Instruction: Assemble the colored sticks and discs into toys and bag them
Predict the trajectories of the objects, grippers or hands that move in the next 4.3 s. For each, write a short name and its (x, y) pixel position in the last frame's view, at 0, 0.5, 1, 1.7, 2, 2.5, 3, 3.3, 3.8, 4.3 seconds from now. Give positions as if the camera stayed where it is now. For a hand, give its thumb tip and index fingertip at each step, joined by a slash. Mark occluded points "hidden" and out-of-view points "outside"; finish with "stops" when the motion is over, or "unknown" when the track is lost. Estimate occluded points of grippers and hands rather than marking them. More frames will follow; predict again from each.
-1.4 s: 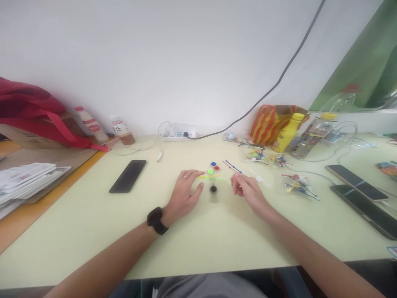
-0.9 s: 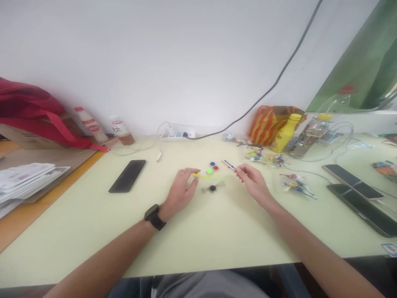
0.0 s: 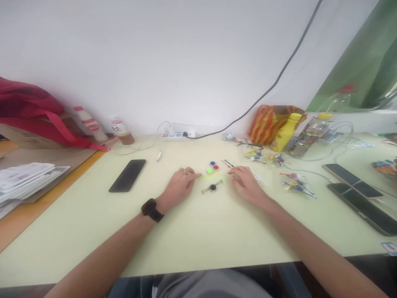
black stick-and-disc spinner toy: (213, 187) (213, 187) (213, 187) (213, 187) (213, 187) (213, 187) (233, 187) (243, 176) (248, 183) (248, 183)
yellow disc: (192, 177) (189, 178) (190, 180) (191, 183) (190, 180) (189, 174) (197, 179) (203, 182) (208, 186) (209, 189)
yellow stick: (205, 175) (200, 177) (195, 167) (217, 175) (222, 178) (228, 181) (234, 184) (247, 175) (221, 188) (206, 189)
left hand: (194, 179)/(202, 178) (194, 177)/(195, 180) (190, 168)/(189, 173) (199, 177)/(202, 180) (198, 177)/(191, 186) (195, 176)/(195, 181) (201, 180)/(203, 178) (207, 187)/(208, 181) (213, 194)/(215, 185) (215, 195)/(219, 188)
right hand: (235, 180)/(228, 176) (233, 179)/(228, 177) (232, 177)/(228, 172) (233, 177)/(229, 178) (234, 174)/(230, 172) (227, 186)/(219, 180) (233, 185)/(236, 191) (243, 174)/(245, 180) (226, 188)/(219, 192) (222, 193)/(208, 186)

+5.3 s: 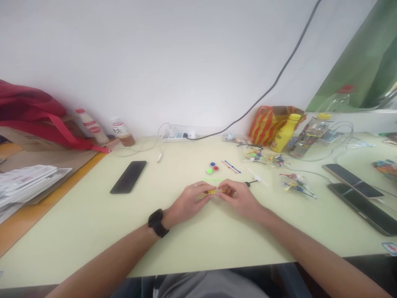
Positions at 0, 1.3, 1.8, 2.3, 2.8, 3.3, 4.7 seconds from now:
yellow disc: (212, 192) (212, 187) (209, 185) (199, 172) (195, 169) (200, 176) (199, 175)
yellow stick: (211, 192) (213, 194) (210, 188) (199, 174) (195, 170) (200, 177) (200, 177)
green stick: (216, 179) (216, 179) (216, 179) (216, 179) (216, 179) (216, 179) (219, 187)
left hand: (212, 196)/(219, 190) (210, 190)/(209, 187) (209, 186)/(209, 183) (196, 173)/(199, 169) (194, 171)/(198, 169) (197, 175)/(202, 178) (199, 177)/(198, 176)
right hand: (218, 194)/(218, 192) (224, 189)/(219, 179) (226, 185)/(230, 197) (217, 198)/(220, 204) (221, 198)/(220, 201) (225, 191)/(220, 185) (227, 186)/(222, 188)

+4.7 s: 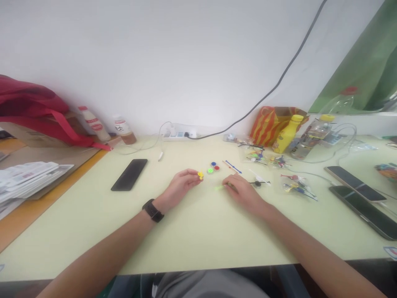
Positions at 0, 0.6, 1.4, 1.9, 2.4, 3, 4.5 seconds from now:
yellow disc: (200, 175) (199, 179) (229, 183) (253, 185) stops
yellow stick: (201, 176) (200, 182) (230, 183) (253, 184) stops
green stick: (220, 186) (228, 183) (224, 186) (221, 188) (222, 184) hidden hidden
left hand: (200, 177)/(199, 175) (194, 180)/(198, 180) (206, 193)/(211, 196) (200, 184)/(207, 180) (199, 183)/(204, 181) (202, 185)/(207, 178) (203, 185)/(208, 182)
right hand: (228, 186)/(223, 188) (231, 182)/(224, 181) (243, 177)/(233, 173) (220, 196)/(215, 185) (221, 190)/(217, 181) (221, 188)/(217, 180) (225, 183)/(218, 177)

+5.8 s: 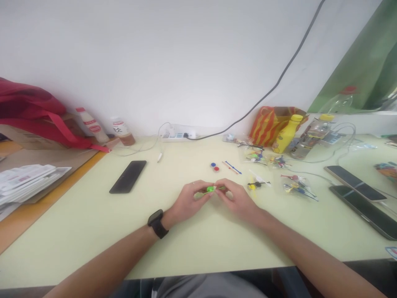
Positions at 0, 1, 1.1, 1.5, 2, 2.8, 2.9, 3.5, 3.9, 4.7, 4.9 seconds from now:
green stick: (213, 189) (208, 190) (207, 191) (202, 192) (204, 194) (213, 191) (214, 195) (215, 194) (215, 190) stops
right hand: (218, 192)/(215, 192) (220, 190)/(219, 192) (220, 190)/(218, 192) (220, 190)/(220, 193) (220, 188)/(220, 189) (225, 187)/(231, 207) (223, 188)/(231, 203) (221, 190)/(219, 181) (225, 185)/(223, 195) (218, 194)/(218, 186) (224, 185)/(220, 181)

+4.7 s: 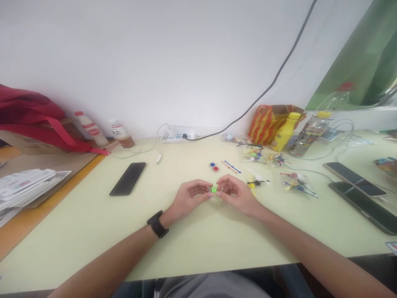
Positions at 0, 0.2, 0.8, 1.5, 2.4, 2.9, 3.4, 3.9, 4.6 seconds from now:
green disc: (214, 190) (213, 189) (214, 190) (211, 188) (213, 188) (214, 189) (214, 190) (214, 189) (207, 182)
green stick: (214, 191) (214, 191) (214, 192) (212, 190) (214, 195) (215, 191) (215, 195) (214, 192) (208, 184)
left hand: (213, 196)/(213, 188) (212, 195)/(211, 189) (213, 196)/(212, 189) (211, 192)/(209, 186) (212, 195)/(211, 189) (213, 196)/(211, 189) (213, 195)/(212, 189) (213, 195)/(212, 188) (207, 185)/(206, 181)
right hand: (217, 193)/(218, 186) (223, 185)/(220, 181) (216, 193)/(216, 186) (223, 182)/(223, 193) (219, 192)/(216, 179) (222, 187)/(228, 202) (217, 194)/(218, 186) (222, 188)/(229, 206) (222, 187)/(225, 189)

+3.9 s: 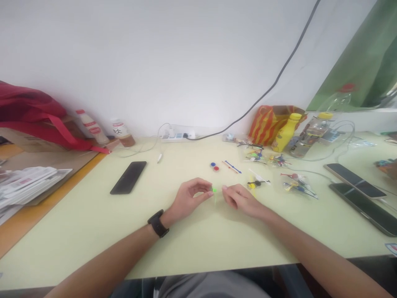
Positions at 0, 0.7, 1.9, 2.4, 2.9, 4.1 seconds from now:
green disc: (214, 189) (208, 182) (208, 184) (210, 185) (215, 195) (244, 188)
green stick: (215, 192) (208, 183) (210, 185) (207, 190) (218, 201) (242, 185)
left hand: (213, 195)/(212, 188) (207, 185)/(206, 180) (206, 187)/(208, 180) (207, 191)/(207, 185) (216, 202)/(215, 196) (208, 193)/(211, 195)
right hand: (222, 188)/(229, 206) (222, 187)/(225, 189) (223, 185)/(225, 188) (223, 187)/(223, 186) (217, 197)/(216, 198) (246, 187)/(237, 185)

